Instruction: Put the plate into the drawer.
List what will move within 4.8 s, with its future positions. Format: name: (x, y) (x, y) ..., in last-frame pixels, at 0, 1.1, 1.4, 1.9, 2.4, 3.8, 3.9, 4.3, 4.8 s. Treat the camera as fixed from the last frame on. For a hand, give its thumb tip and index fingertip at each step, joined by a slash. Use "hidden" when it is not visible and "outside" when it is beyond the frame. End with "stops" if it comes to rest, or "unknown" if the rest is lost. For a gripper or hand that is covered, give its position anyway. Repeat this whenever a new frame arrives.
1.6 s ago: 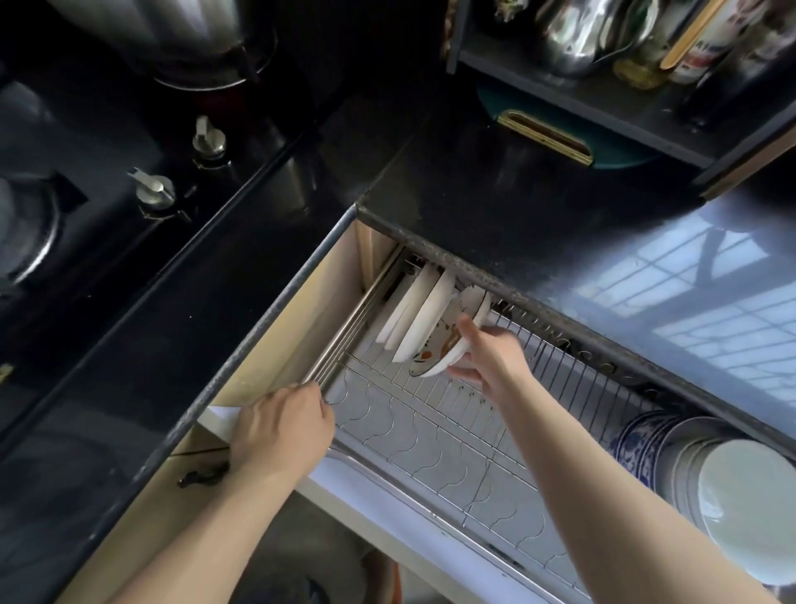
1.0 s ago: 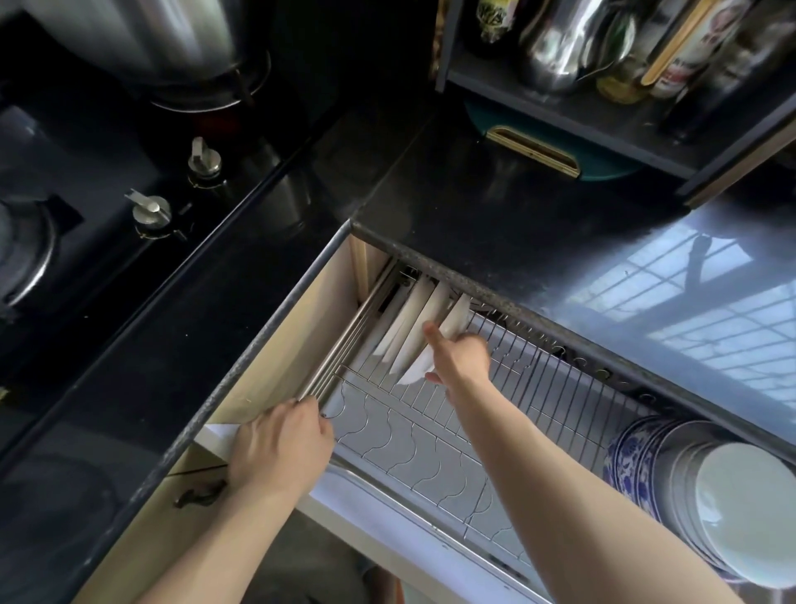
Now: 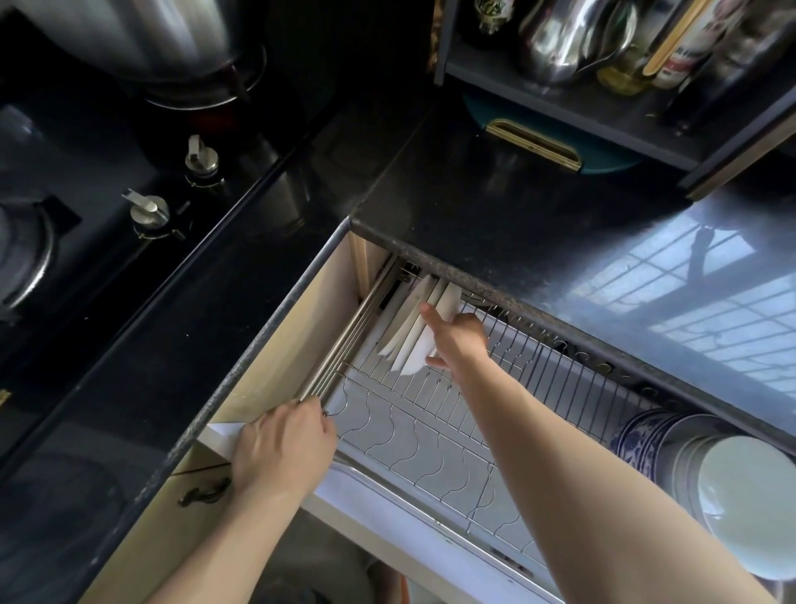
left hand: (320, 407)/(315, 418) (596, 536)/(601, 540) outside unknown
right hand: (421, 302)/(440, 325) outside outside unknown

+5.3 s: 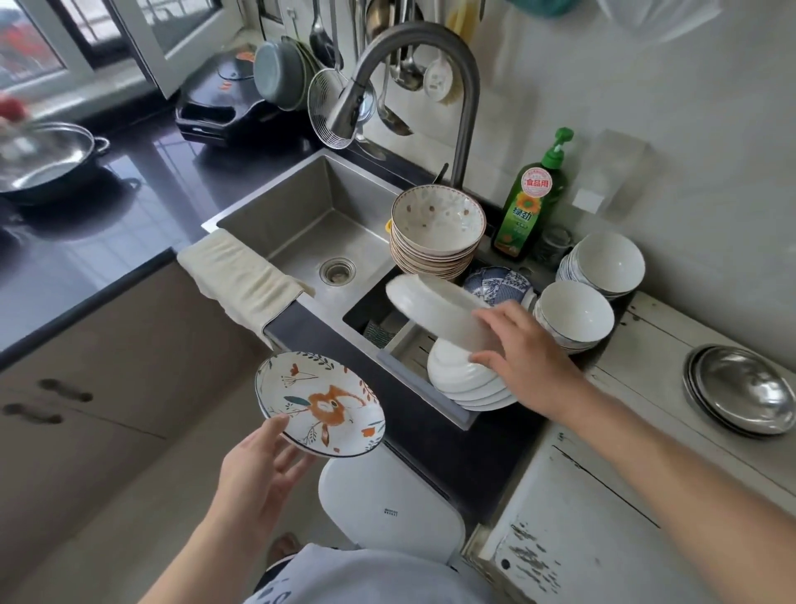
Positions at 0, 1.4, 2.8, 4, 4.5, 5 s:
plate with orange deer: (320, 403) outside outside outside outside outside
plate with tan deer: (444, 314) outside outside outside stops
right hand: (471, 354)/(474, 314) outside outside outside outside outside

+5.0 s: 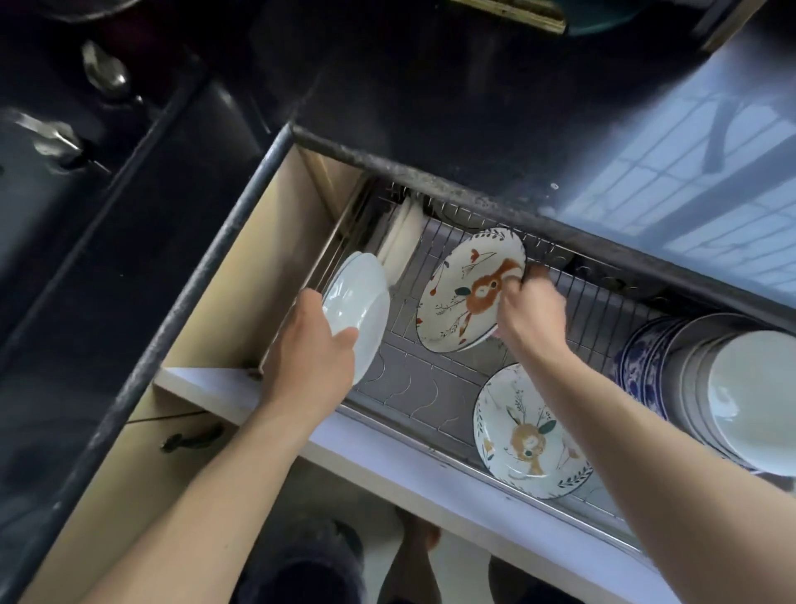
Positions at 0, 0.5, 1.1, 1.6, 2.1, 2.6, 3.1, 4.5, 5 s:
white patterned plate: (361, 315) (364, 326) (387, 333) (377, 324) (380, 327) (405, 301) (392, 315) (434, 274) (437, 272)
white patterned plate: (346, 305) (344, 317) (368, 318) (358, 310) (361, 312) (387, 293) (377, 304) (359, 302) (359, 303)
plate with orange deer: (470, 290) (463, 280) (462, 278) (475, 282) (465, 283) (472, 265) stops
left hand: (349, 323)/(327, 317) (353, 336)/(329, 334) (377, 337)/(356, 331) (368, 326)/(345, 322) (374, 328)/(353, 322) (396, 331)/(383, 321) (390, 306)/(373, 340) (348, 309)/(351, 322) (349, 310)/(354, 327)
right hand: (512, 277)/(509, 279) (495, 259)/(509, 240) (487, 236)/(505, 237) (495, 261)/(524, 240) (477, 211)/(508, 232) (388, 300)/(392, 324) (372, 305)/(376, 330) (435, 241)/(466, 232) (454, 268)/(451, 256)

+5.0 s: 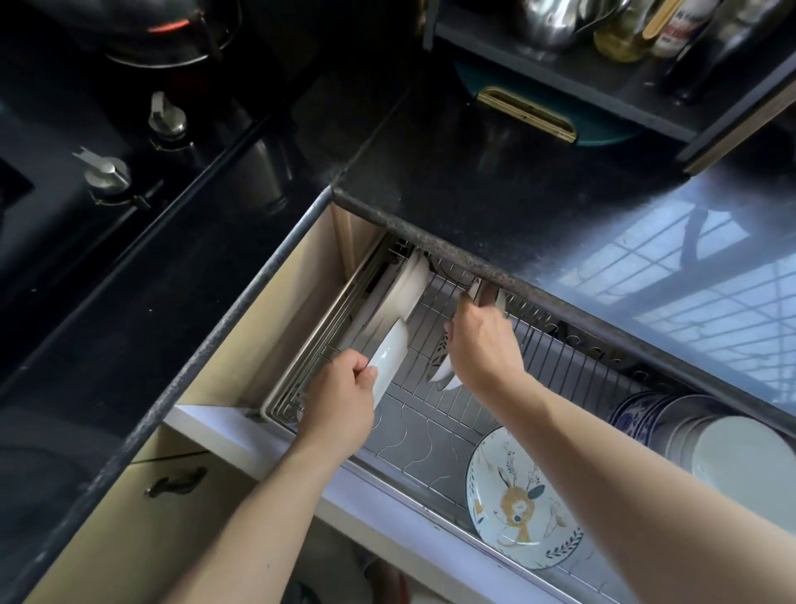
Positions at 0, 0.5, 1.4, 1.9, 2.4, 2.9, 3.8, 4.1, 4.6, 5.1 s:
white patterned plate: (387, 360) (450, 313) (450, 324) stops
plate with tan deer: (525, 498) (525, 498) (526, 488) (490, 461) (411, 359) (405, 305) (390, 303) stops
left hand: (368, 362)/(371, 379) (438, 313)/(441, 324) (387, 336)/(401, 334) (362, 327)/(400, 283) (364, 317)/(401, 285) (357, 318)/(404, 280) (524, 439)/(541, 442) outside unknown
right hand: (467, 330)/(465, 319) (537, 388)/(517, 378) (576, 516)/(579, 526) (545, 446)/(561, 465) (412, 327)/(434, 310) (404, 281)/(432, 276) (614, 482)/(598, 471) outside unknown

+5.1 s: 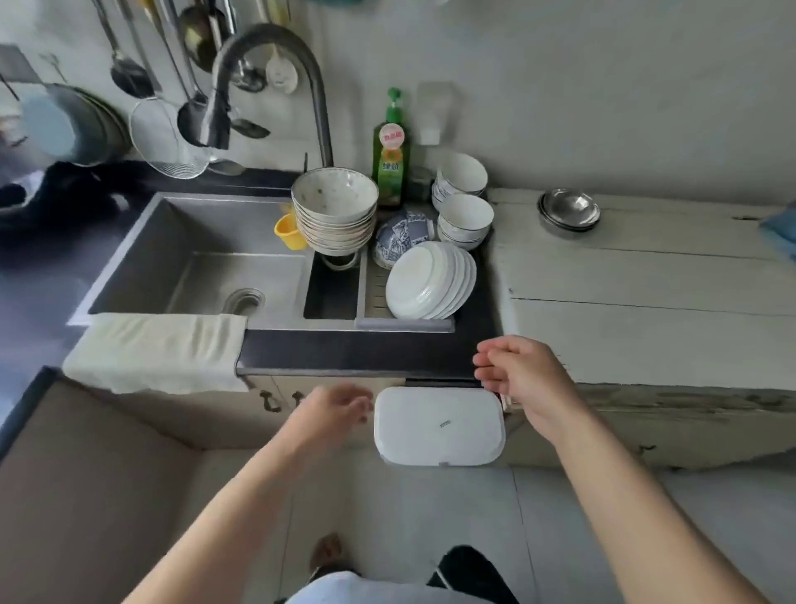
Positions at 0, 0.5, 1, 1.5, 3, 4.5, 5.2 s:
plate with tan deer and leaves: (417, 281) (421, 278) (414, 259) (385, 332) outside hidden hidden
plate with orange animal and flowers: hidden hidden (455, 257) (442, 270) outside hidden hidden
left hand: (359, 411)/(372, 411) (458, 290)/(428, 267) (439, 261)/(427, 259) (413, 327)/(394, 322) unknown
right hand: (494, 362)/(477, 359) (525, 292)/(513, 290) (496, 281)/(488, 284) (464, 289)/(434, 276) outside unknown

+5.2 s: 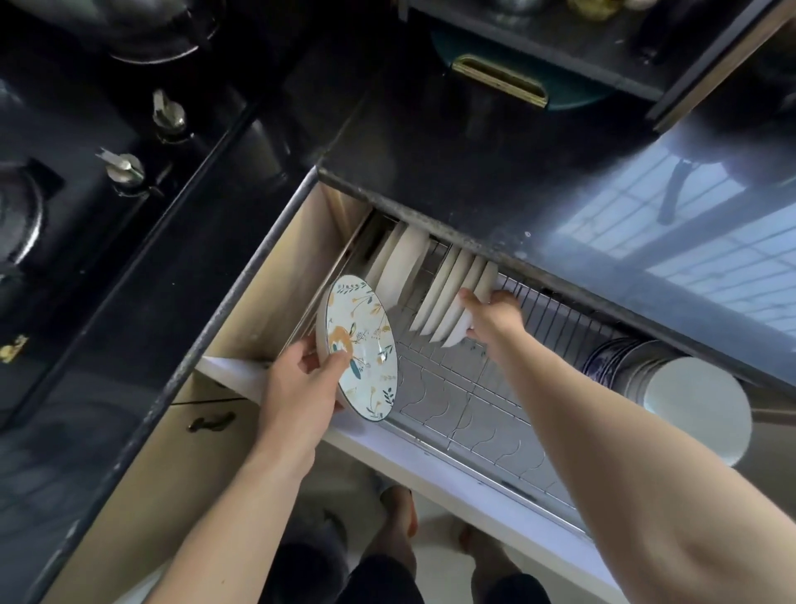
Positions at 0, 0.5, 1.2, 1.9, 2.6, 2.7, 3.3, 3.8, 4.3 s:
plate with tan deer and leaves: (358, 347) (355, 359) (412, 345) (408, 263) stops
plate with orange animal and flowers: (473, 305) (470, 295) (470, 295) (470, 295) (466, 298) (467, 298) (466, 343) (389, 347) (364, 325)
left hand: (345, 354)/(340, 342) (303, 361)/(323, 351) (367, 280)/(403, 250) (361, 281)/(402, 251) (369, 295)/(406, 255) (370, 295)/(406, 254) (362, 293)/(407, 252) (353, 277)/(408, 249) (356, 277)/(407, 250)
right hand: (456, 282)/(478, 295) (443, 343)/(426, 358) (449, 354)/(445, 317) (400, 266)/(422, 259) (450, 307)/(468, 297) (450, 299)/(463, 291) (460, 350)/(459, 358) (392, 356)/(398, 366) (353, 307)/(367, 329)

